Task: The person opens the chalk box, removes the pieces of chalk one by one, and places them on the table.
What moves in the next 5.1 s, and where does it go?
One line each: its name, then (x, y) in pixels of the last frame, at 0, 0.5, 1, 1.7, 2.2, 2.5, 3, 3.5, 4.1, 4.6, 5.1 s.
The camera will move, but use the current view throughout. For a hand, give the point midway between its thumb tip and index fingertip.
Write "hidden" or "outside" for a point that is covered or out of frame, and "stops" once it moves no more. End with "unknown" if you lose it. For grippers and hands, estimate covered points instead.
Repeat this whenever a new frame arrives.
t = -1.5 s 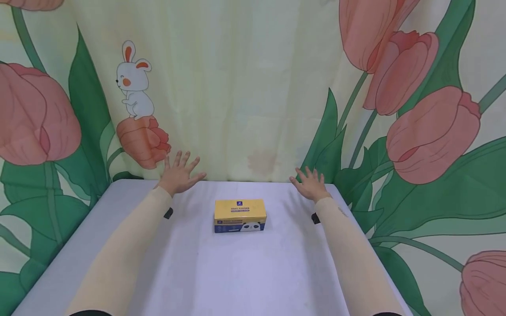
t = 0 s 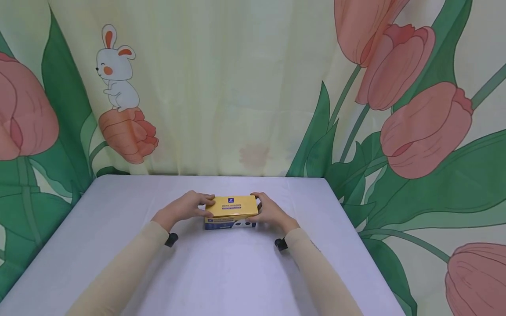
left hand: (217, 211) (221, 210) (220, 205) (215, 186) (222, 192) (219, 190) (205, 196) (226, 196) (230, 203) (227, 202) (223, 196)
right hand: (250, 207) (251, 207) (251, 208) (252, 208) (254, 196) (256, 187) (263, 200) (251, 205) (253, 208) stops

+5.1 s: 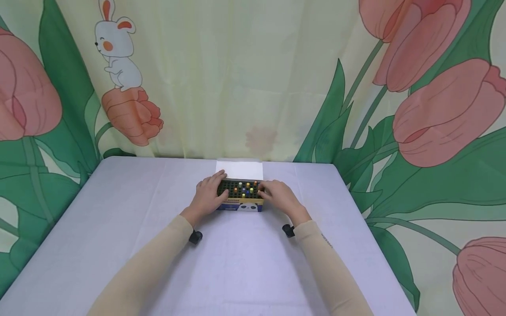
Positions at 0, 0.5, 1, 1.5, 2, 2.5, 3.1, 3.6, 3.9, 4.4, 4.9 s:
yellow chalk stick: hidden (259, 192) (259, 190) (259, 189) (260, 188) (262, 179) (273, 175) (281, 174) (287, 173) (297, 180) (306, 192)
right hand: (261, 194) (260, 192) (261, 188) (262, 186) (263, 181) (268, 173) (277, 164) (281, 165) (287, 166) (298, 172) (305, 183)

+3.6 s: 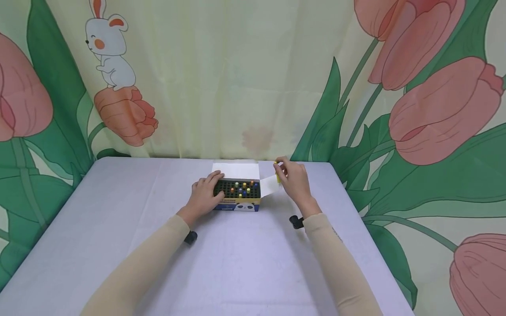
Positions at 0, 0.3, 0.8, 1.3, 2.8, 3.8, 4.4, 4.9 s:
yellow chalk stick: (277, 173) (283, 172) (293, 179) (302, 191) (313, 204) stops
right hand: (278, 164) (284, 165) (294, 171) (302, 182) (314, 196) (313, 196) (313, 173) (282, 163)

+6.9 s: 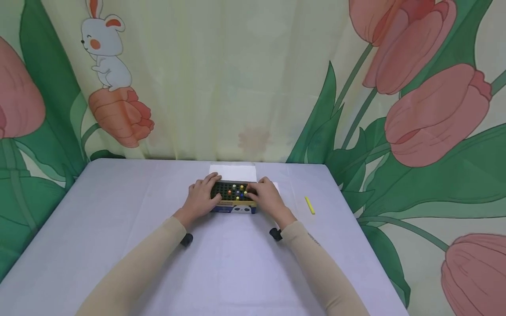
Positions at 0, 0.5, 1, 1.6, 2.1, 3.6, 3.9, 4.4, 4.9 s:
yellow chalk stick: (246, 193) (247, 192) (246, 191) (246, 191) (247, 190) (249, 188) (250, 187) (252, 184) (262, 183)
right hand: (248, 195) (249, 192) (249, 190) (250, 188) (251, 186) (256, 182) (258, 181) (260, 180) (266, 176)

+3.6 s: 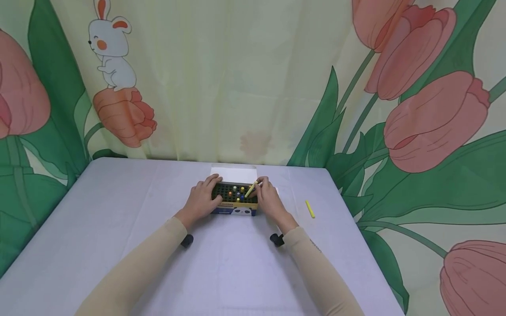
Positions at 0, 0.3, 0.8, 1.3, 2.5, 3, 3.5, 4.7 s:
yellow chalk stick: (251, 190) (252, 189) (254, 186) (264, 185) (295, 175) (294, 185) (298, 198) (305, 206)
right hand: (257, 184) (259, 183) (262, 182) (267, 178) (295, 173) (296, 184) (300, 196) (307, 206)

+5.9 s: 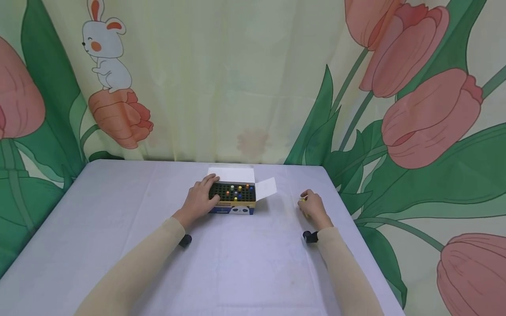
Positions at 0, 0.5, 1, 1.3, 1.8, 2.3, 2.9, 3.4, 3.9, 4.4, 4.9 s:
right hand: (304, 200) (305, 179) (288, 160) (272, 160) (250, 184) (249, 187) (252, 191) (252, 189) (252, 187) (252, 185) (253, 182)

